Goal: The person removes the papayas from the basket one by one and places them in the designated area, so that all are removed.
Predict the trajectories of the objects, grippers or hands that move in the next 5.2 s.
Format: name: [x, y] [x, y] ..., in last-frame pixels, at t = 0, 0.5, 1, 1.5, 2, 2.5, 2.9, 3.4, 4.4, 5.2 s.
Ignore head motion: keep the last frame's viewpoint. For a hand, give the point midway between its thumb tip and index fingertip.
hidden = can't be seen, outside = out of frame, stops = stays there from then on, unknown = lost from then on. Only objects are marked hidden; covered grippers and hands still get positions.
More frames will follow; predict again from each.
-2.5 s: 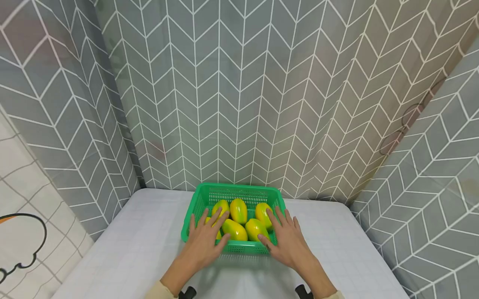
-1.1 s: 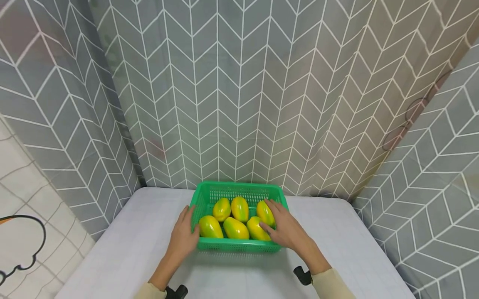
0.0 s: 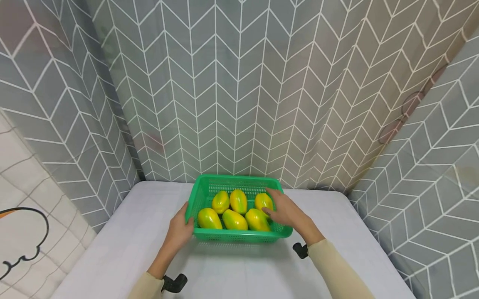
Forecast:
green plastic basket: [239, 210] [238, 211] [235, 214] [233, 219] [232, 224] [231, 226] stops
yellow-green papaya: [263, 204] [263, 204] [263, 204] [263, 204] [263, 204] [263, 204] [263, 204] [256, 220] [256, 219] [260, 207]
left hand: [186, 211] [184, 212] [180, 218] [176, 224] [174, 229] [172, 231] [173, 231] [172, 231] [172, 231] [168, 231]
right hand: [263, 201] [261, 199] [259, 198] [256, 199] [252, 201] [251, 206] [250, 210] [249, 215] [247, 215] [252, 201]

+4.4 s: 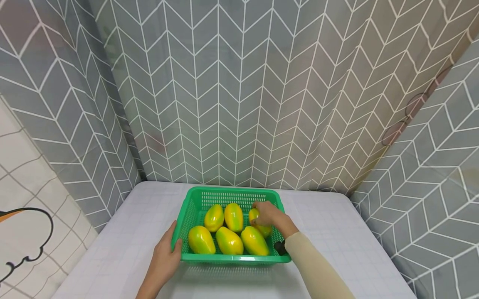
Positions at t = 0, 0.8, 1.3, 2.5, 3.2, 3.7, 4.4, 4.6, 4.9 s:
green plastic basket: [233, 227] [231, 227] [223, 227] [211, 229] stops
yellow-green papaya: [260, 222] [264, 209] [268, 201] [283, 215] [283, 223] stops
left hand: [174, 232] [170, 232] [162, 233] [147, 237] [148, 235] unknown
right hand: [249, 216] [254, 202] [259, 193] [277, 208] [277, 215] [278, 214] [277, 205] [273, 200] [266, 193]

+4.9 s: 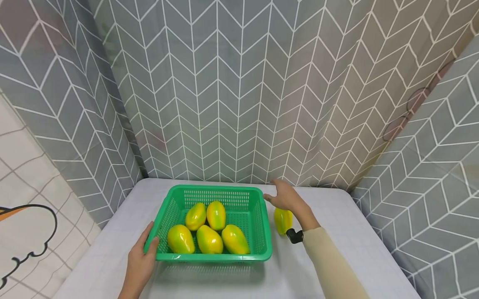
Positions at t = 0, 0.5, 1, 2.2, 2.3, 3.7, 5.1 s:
yellow-green papaya: [235, 239] [235, 239] [235, 239] [236, 240] [235, 240] [238, 220] [293, 207]
right hand: [267, 190] [249, 187] [234, 194] [222, 231] [221, 233] [227, 210] [289, 195]

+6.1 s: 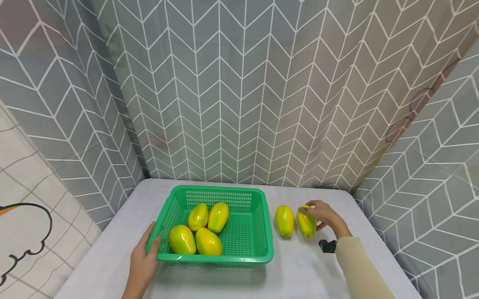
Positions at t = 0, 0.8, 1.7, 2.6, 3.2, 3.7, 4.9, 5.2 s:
right hand: [303, 210] [302, 212] [301, 203] [267, 190] [246, 192] [229, 195] [215, 207] [212, 209]

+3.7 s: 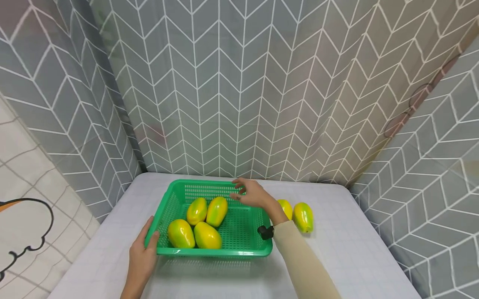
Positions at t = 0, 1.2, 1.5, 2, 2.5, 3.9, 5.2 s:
yellow-green papaya: [217, 211] [216, 211] [216, 212] [216, 212] [217, 213] [233, 201] [267, 190]
right hand: [229, 191] [214, 202] [211, 204] [210, 206] [209, 206] [227, 192] [265, 180]

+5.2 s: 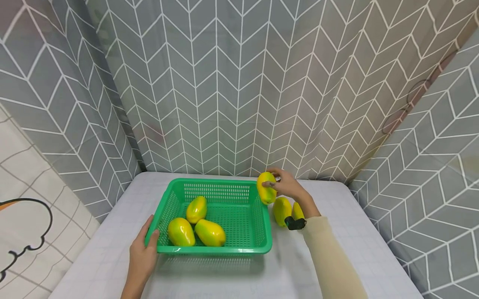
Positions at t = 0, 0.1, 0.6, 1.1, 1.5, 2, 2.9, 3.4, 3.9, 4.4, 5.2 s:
yellow-green papaya: [266, 188] [271, 188] [285, 191] [304, 197] [316, 200] [325, 206] [323, 216] stops
right hand: [264, 178] [267, 179] [283, 182] [303, 188] [315, 193] [324, 199] [323, 209] [323, 208] [322, 198] [308, 187] [272, 178]

